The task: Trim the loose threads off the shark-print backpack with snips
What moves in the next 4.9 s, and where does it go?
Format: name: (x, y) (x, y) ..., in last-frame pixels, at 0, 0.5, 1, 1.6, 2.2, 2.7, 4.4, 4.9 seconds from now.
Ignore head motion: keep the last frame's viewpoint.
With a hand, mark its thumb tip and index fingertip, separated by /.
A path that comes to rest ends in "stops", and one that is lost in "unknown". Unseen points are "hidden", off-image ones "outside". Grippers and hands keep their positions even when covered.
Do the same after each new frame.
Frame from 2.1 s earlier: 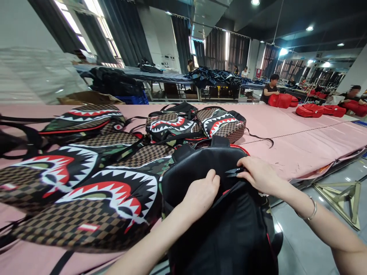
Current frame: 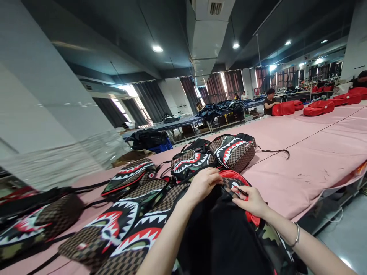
shark-print backpack with black back panel: (229, 233) (226, 226) (230, 229) (233, 211) (233, 213) (227, 217) (237, 220) (250, 229)
thread snips with red grip: (240, 192) (239, 188) (245, 181) (250, 194) (238, 189) (231, 187) (242, 159) (252, 161)
left hand: (222, 180)/(223, 183) (215, 176)/(218, 178) (221, 185)/(222, 185) (246, 211)/(246, 218) (228, 191)/(230, 187) (211, 198)/(211, 196) (261, 202)/(263, 205) (239, 212)/(247, 209)
right hand: (233, 200)/(230, 192) (233, 193)/(236, 196) (238, 184)/(240, 189) (247, 192)/(239, 190) (237, 186)/(231, 190) (235, 188)/(232, 185) (231, 149)/(238, 153) (247, 168)/(246, 166)

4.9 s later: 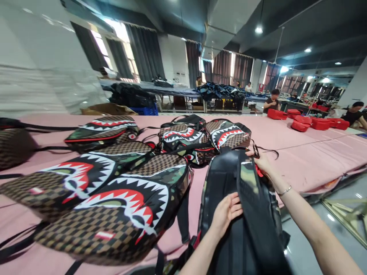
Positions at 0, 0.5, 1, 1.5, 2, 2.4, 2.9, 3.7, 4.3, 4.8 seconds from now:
shark-print backpack with black back panel: (241, 214) (243, 204) (244, 200) (245, 201) (246, 199) (246, 199) (247, 197) (247, 199) (246, 199) (244, 201)
thread snips with red grip: (256, 153) (259, 167) (266, 215) (256, 220) (260, 221) (252, 228) (260, 220) (255, 223) (250, 229) (256, 206)
left hand: (233, 196)/(239, 195) (250, 229)/(256, 236) (249, 214)/(250, 215) (246, 228)/(242, 223) (243, 224)/(241, 229) (244, 222)/(241, 229) (242, 218)/(242, 221) (240, 222)/(239, 229) (241, 223)/(241, 228) (251, 212)/(245, 208)
right hand: (250, 158)/(249, 156) (253, 164)/(250, 159) (259, 216)/(256, 216) (251, 225)/(251, 225) (259, 222)/(255, 219) (253, 230)/(252, 227) (256, 221)/(253, 218) (256, 224)/(255, 224) (251, 229)/(253, 230) (253, 205)/(255, 212)

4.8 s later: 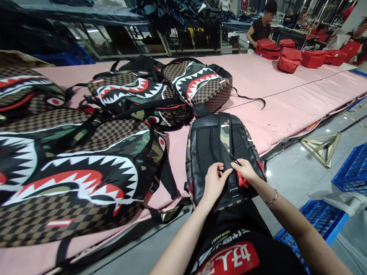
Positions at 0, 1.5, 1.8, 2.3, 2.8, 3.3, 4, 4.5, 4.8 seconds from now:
thread snips with red grip: (236, 162) (234, 161) (234, 152) (239, 153) (225, 166) (239, 174) (234, 184) stops
left hand: (230, 170)/(224, 166) (224, 152)/(225, 153) (221, 152)/(223, 154) (220, 154)/(222, 158) (232, 192)/(222, 187) (215, 191)/(217, 184) (220, 192)/(222, 185) stops
right hand: (231, 163)/(235, 167) (233, 152)/(231, 154) (236, 155)/(235, 155) (239, 153)/(239, 152) (219, 167)/(227, 170) (238, 177)/(236, 173) (238, 186)/(236, 186) stops

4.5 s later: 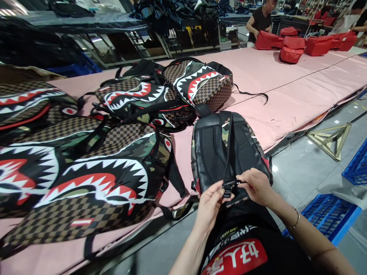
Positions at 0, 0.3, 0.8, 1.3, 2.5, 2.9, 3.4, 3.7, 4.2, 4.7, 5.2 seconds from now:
shark-print backpack with black back panel: (229, 157) (230, 156) (229, 161) (221, 170) (217, 175) (217, 169) (217, 165) stops
thread snips with red grip: (236, 182) (236, 182) (246, 163) (236, 155) (231, 162) (227, 157) (224, 140) (220, 134) (216, 136) (216, 135) (221, 138)
left hand: (226, 189)/(226, 183) (227, 189)/(228, 183) (234, 193)/(227, 190) (239, 204)/(236, 212) (200, 142)/(201, 138) (208, 136)/(209, 140) (204, 135)/(205, 131) (211, 130)/(212, 133) (204, 133)/(205, 135) (193, 132)/(199, 134) (208, 135)/(207, 140)
right hand: (240, 183)/(238, 181) (241, 183)/(239, 184) (244, 165)/(243, 161) (228, 156)/(230, 158) (223, 164)/(223, 163) (221, 159)/(223, 160) (224, 134)/(223, 135) (221, 135)/(221, 134) (217, 137)/(215, 136) (217, 135)/(215, 135) (215, 139)/(219, 143)

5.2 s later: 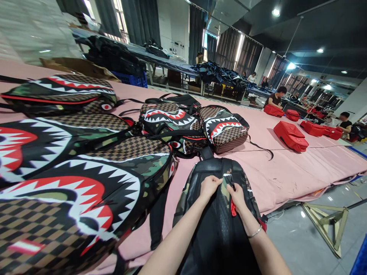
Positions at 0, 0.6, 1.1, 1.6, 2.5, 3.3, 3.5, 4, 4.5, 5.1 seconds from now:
thread snips with red grip: (233, 186) (233, 186) (225, 182) (228, 179) (226, 181) (237, 183) (235, 183) (228, 184) (234, 190) (238, 183)
left hand: (222, 178)/(219, 183) (222, 188)/(221, 187) (224, 189)/(220, 184) (223, 189)/(221, 184) (223, 190)/(222, 185) (222, 186)/(221, 180) (221, 181)/(221, 182) (215, 182)/(216, 184) (202, 178)/(208, 183) (240, 210)/(241, 195)
right hand: (228, 185)/(228, 190) (230, 186)/(233, 183) (228, 183)/(228, 182) (231, 182)/(231, 181) (229, 182)/(229, 180) (237, 178)/(235, 181) (235, 182)/(234, 181) (227, 186)/(227, 185) (234, 180)/(232, 181) (233, 183)/(232, 184)

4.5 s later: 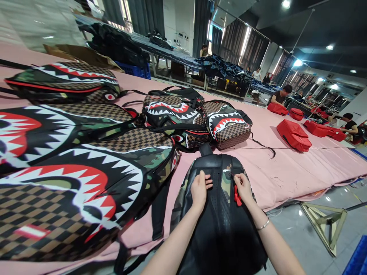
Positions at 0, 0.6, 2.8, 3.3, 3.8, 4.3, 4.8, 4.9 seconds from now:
shark-print backpack with black back panel: (219, 214) (219, 215) (216, 214) (222, 201) (222, 210) (220, 228) (221, 230) (224, 229)
thread snips with red grip: (236, 186) (240, 180) (228, 193) (223, 201) (249, 202) stops
left hand: (204, 173)/(210, 178) (241, 207)/(242, 192) (207, 162)/(207, 164) (207, 141)/(207, 143) (219, 155)/(216, 150) (216, 159)/(213, 157) (206, 188)/(217, 179) (207, 201)/(219, 190)
right hand: (236, 177)/(234, 177) (235, 180)/(233, 181) (225, 195)/(225, 184) (228, 206)/(224, 189) (245, 196)/(240, 195) (246, 199)/(240, 197) stops

